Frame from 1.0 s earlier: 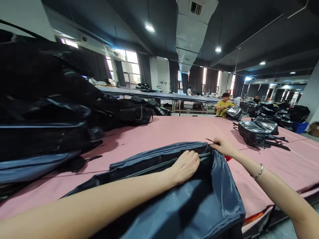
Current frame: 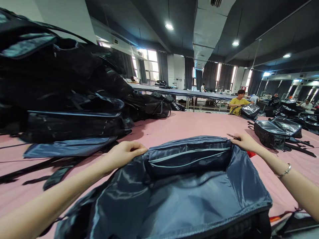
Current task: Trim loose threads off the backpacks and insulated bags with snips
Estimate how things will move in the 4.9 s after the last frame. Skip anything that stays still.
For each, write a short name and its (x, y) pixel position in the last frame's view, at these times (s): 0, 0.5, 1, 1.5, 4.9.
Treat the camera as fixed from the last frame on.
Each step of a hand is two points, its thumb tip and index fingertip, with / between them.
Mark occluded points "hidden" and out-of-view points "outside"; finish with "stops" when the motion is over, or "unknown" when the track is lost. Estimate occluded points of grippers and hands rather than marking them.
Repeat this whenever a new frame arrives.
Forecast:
black backpack with grey-blue lining: (177, 193) (170, 189) (184, 187) (187, 186) (197, 176)
black thread snips with red tie: (236, 138) (215, 140) (210, 136) (201, 140) (213, 141)
left hand: (151, 149)/(146, 156) (153, 151)/(152, 153) (191, 143)/(187, 147) (192, 145)/(188, 150) (196, 149)/(196, 148)
right hand: (231, 139)/(236, 144) (213, 143)/(211, 144) (207, 143)/(208, 145) (203, 142)/(202, 139) (207, 147)/(212, 147)

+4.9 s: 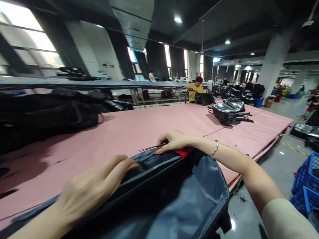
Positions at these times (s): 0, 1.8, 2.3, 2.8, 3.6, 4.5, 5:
black backpack with grey-blue lining: (142, 202) (142, 190) (135, 190) (157, 190) stops
black thread snips with red tie: (160, 145) (192, 190) (201, 182) (200, 195) (197, 214) (201, 209) (200, 213)
right hand: (153, 156)/(162, 153) (195, 196)/(193, 189) (195, 187)/(193, 184) unknown

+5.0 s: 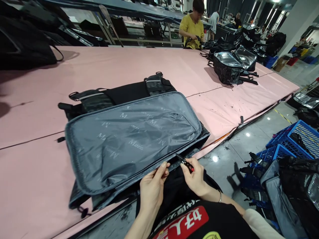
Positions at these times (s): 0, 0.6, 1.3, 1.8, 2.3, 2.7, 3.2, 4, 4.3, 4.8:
black thread snips with red tie: (185, 163) (183, 163) (179, 166) (182, 164) (181, 164) (180, 165) (180, 165) (172, 171) (168, 172) (173, 168)
left hand: (168, 164)/(167, 164) (167, 164)/(166, 165) (167, 166)/(165, 167) (167, 165)/(166, 165) (167, 165)/(165, 166) (167, 165)/(166, 167) (167, 165)/(166, 166) (150, 174)/(151, 177) (152, 175)/(153, 174) (154, 172)/(155, 174)
right hand: (183, 165)/(184, 163) (182, 168)/(183, 165) (177, 169)/(176, 167) (180, 168)/(180, 167) (180, 169)/(180, 168) (178, 169)/(178, 167) (177, 169)/(177, 166) (171, 176)/(172, 171) (167, 178)/(168, 172) (171, 173)/(172, 168)

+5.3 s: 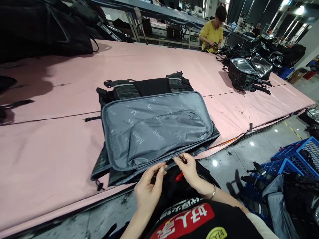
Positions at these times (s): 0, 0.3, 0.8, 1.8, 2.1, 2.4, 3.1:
black thread snips with red tie: (181, 158) (185, 161) (186, 163) (187, 163) (181, 159) (181, 152) (176, 142)
left hand: (164, 171)/(164, 165) (169, 170)/(168, 164) (169, 164)/(171, 161) (168, 171)/(171, 172) (156, 165)/(159, 161) (156, 159)/(158, 157) (155, 151)/(156, 156)
right hand: (175, 159)/(178, 163) (180, 163)/(179, 162) (184, 166)/(183, 163) (184, 165)/(183, 162) (179, 161)/(179, 154) (179, 149)/(175, 149) (172, 146)/(176, 148)

